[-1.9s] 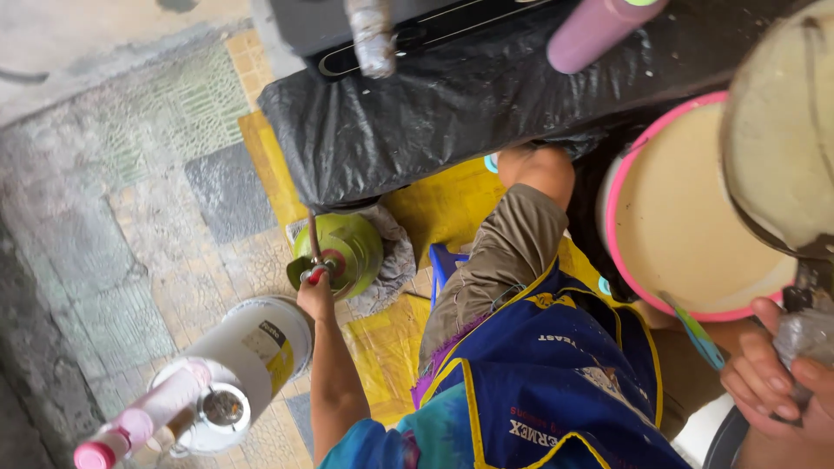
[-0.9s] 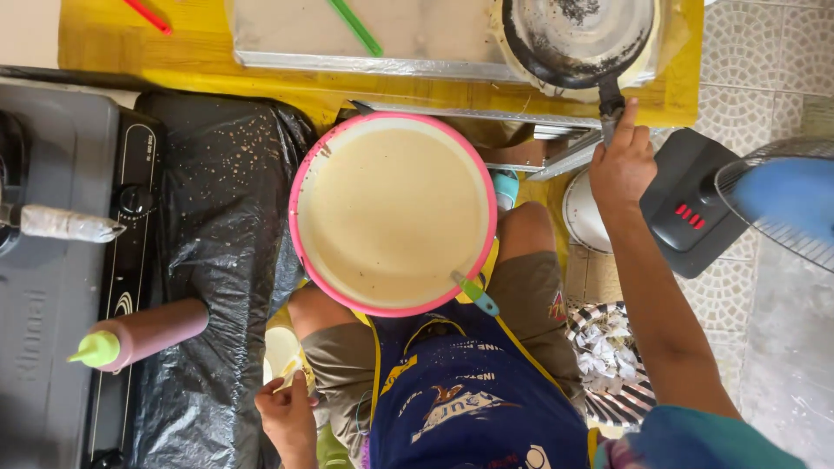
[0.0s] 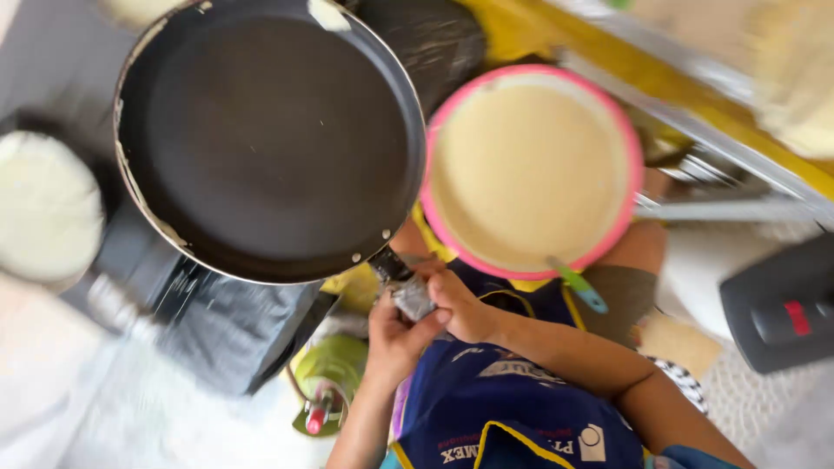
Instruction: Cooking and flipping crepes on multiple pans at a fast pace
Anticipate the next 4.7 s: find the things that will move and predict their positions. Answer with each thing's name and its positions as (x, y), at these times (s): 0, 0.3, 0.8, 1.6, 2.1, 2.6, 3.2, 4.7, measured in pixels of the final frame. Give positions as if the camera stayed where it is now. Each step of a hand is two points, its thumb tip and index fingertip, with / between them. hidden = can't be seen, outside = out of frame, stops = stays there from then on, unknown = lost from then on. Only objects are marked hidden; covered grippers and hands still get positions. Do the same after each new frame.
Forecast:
black crepe pan with wrapped handle: (271, 141) (160, 300) (429, 235) (448, 220) (175, 266) (564, 127) (748, 426) (761, 442)
squeeze bottle with green cap: (283, 171) (284, 169) (487, 266) (561, 188) (326, 121) (320, 125) stops
green plastic spatula: outside outside outside outside outside (729, 40) outside outside
left hand: (447, 314)/(432, 281) (294, 401)/(291, 392) (417, 340)/(412, 354) (420, 342)/(417, 354) (310, 382)/(308, 360) (517, 247)/(506, 257) (674, 422)/(644, 414) (684, 440)/(642, 424)
right hand: (444, 270)/(413, 284) (292, 210)/(299, 141) (491, 298)/(485, 224) (543, 211)/(573, 134) (334, 163)/(346, 84) (720, 67)/(730, 37) outside outside

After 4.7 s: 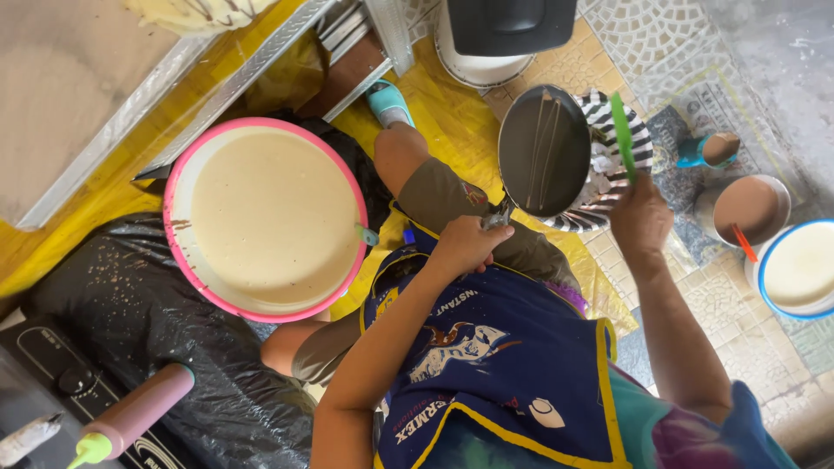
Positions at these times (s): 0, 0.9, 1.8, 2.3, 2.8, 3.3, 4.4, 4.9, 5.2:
black crepe pan with wrapped handle: (545, 151) (174, 366) (210, 325) (179, 325) (179, 313) (219, 286) (191, 325) (215, 302) (208, 302)
ladle with green handle: (367, 236) (367, 236) (275, 211) (203, 291) (170, 307) (218, 271) (298, 216) (340, 226) (353, 232)
left hand: (511, 227)/(489, 251) (288, 404)/(300, 410) (278, 382)/(283, 399) (243, 369)/(273, 371) (275, 348)/(300, 339) (260, 332)/(289, 338) (256, 404)/(242, 430) (260, 379)/(256, 395) (267, 378)/(268, 386)

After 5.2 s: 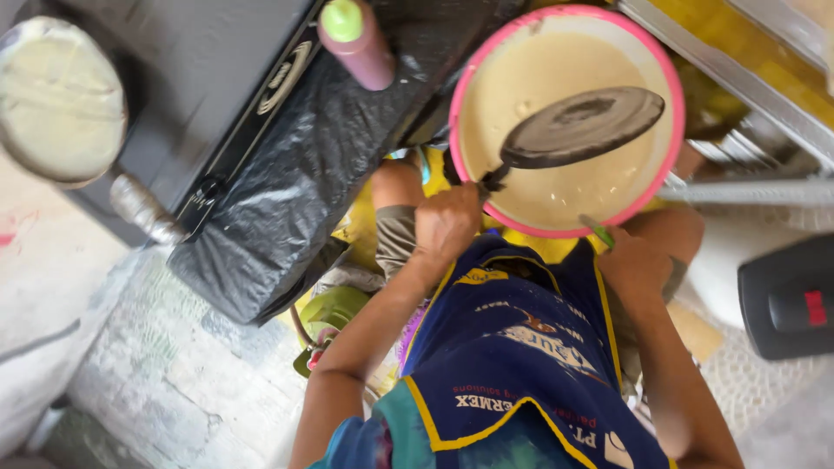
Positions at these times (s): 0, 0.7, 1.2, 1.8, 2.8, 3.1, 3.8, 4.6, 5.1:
black crepe pan with wrapped handle: (581, 128) (548, 100) (544, 80) outside outside stops
black crepe pan with wrapped handle: outside outside outside (797, 23) outside outside (384, 8) (480, 140) (584, 158)
squeeze bottle with green cap: (356, 43) (356, 43) (356, 43) (356, 43) (356, 43) (356, 43) (441, 99) (560, 177) (673, 181)
ladle with green handle: (596, 229) (613, 240) stops
left hand: (473, 197)/(468, 201) (491, 189)/(470, 190) (494, 183)/(472, 188) (442, 128)/(447, 152) outside/(248, 26) (400, 196)/(399, 236) (566, 215)/(555, 184) (449, 268)/(440, 279) (519, 272)/(507, 277)
right hand: (610, 251)/(610, 230) outside outside outside/(792, 206) outside outside (558, 188)/(512, 192) (526, 192)/(545, 117) (631, 236)/(665, 179)

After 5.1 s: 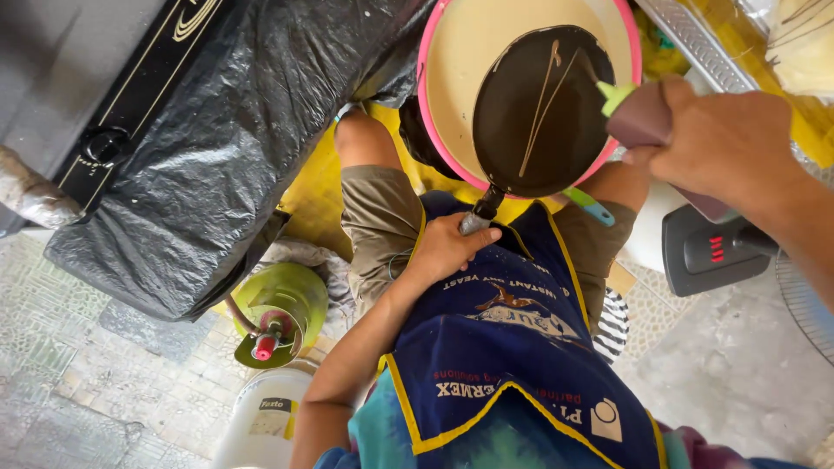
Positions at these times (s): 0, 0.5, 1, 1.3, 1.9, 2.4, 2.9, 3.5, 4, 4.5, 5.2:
black crepe pan with wrapped handle: (542, 112) (172, 71) outside outside (335, 31) (498, 68) (521, 44) (504, 21) (558, 5) (592, 89) (612, 84)
squeeze bottle with green cap: (658, 130) outside (253, 19) stops
ladle with green handle: (586, 205) (586, 205) (586, 205) (586, 205) (614, 170) (644, 131) (665, 131) (677, 29) (638, 104) (659, 93) (677, 78)
left hand: (497, 234)/(480, 239) (329, 243)/(319, 244) (225, 287)/(218, 287) (240, 277)/(242, 281) (368, 228)/(350, 224) (444, 185)/(419, 187) (462, 146)/(431, 153) (454, 131)/(450, 160) (507, 133)/(503, 160) (520, 186)/(496, 202) (523, 204)/(508, 215)
right hand: (618, 190)/(648, 129) (425, 31)/outside outside outside (531, 164)/(543, 126) (666, 160)/(673, 157) (720, 190)/(729, 162) (709, 129)/(729, 83) (690, 179)/(701, 147) (678, 172)/(703, 141) (698, 170)/(728, 133)

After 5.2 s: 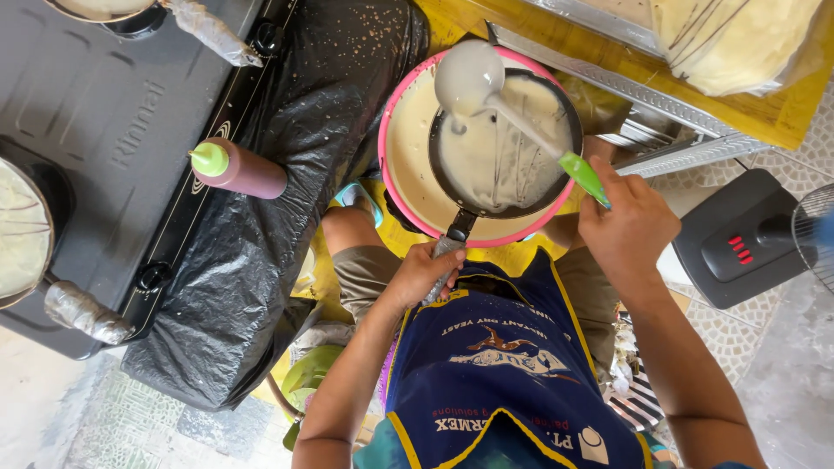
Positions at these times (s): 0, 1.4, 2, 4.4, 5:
black crepe pan with wrapped handle: (506, 143) (494, 149) (441, 152) (29, 238) (29, 238)
black crepe pan with wrapped handle: (21, 232) (21, 232) (21, 232) outside (158, 247)
ladle with green handle: (532, 133) (541, 231) hidden (566, 224) (566, 224)
left hand: (464, 253)/(458, 265) (413, 244)/(409, 247) (426, 252)/(418, 249) (417, 207)/(409, 196) (287, 335)/(279, 330)
right hand: (595, 194)/(599, 160) (563, 241)/(560, 221) (226, 289)/(223, 279) outside (293, 193)/(294, 131)

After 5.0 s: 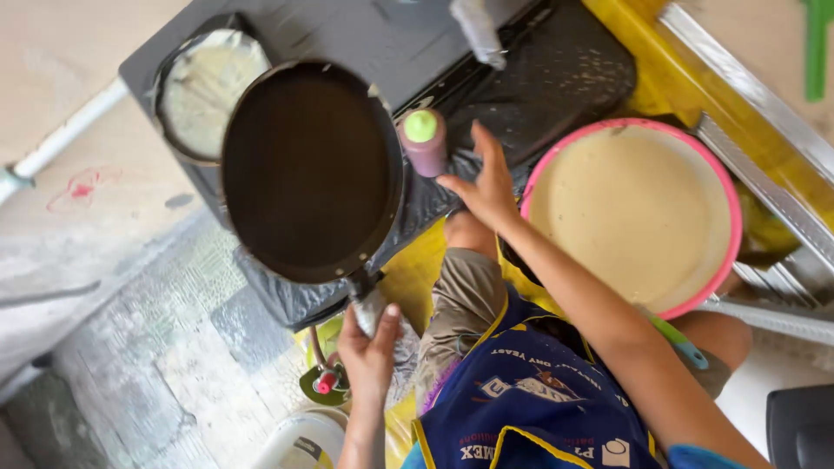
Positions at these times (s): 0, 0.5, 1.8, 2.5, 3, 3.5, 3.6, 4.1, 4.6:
black crepe pan with wrapped handle: (313, 172) (477, 220) (369, 196) (627, 238) (625, 232) (586, 222) (591, 220) (621, 201) (605, 178)
squeeze bottle with green cap: (424, 142) (585, 231) (471, 112) (469, 124) stops
ladle with green handle: (675, 339) (675, 339) (675, 339) (675, 339) (675, 339) (717, 294) (745, 291) (733, 297) (745, 238)
left hand: (392, 306)/(384, 297) (459, 322)/(454, 330) (383, 336)/(385, 336) (550, 344)/(538, 339) (566, 324)/(547, 328) (530, 306)/(512, 307) (530, 302)/(510, 301) (560, 261)/(537, 254) (555, 245)/(541, 261)
right hand: (445, 183)/(481, 132) (557, 242)/(586, 169) (451, 138)/(481, 90) (796, 459)/(806, 455) (755, 389)/(779, 389) (738, 323)/(738, 323) (780, 331)/(784, 330) (795, 366)/(807, 346) (788, 325)/(805, 292)

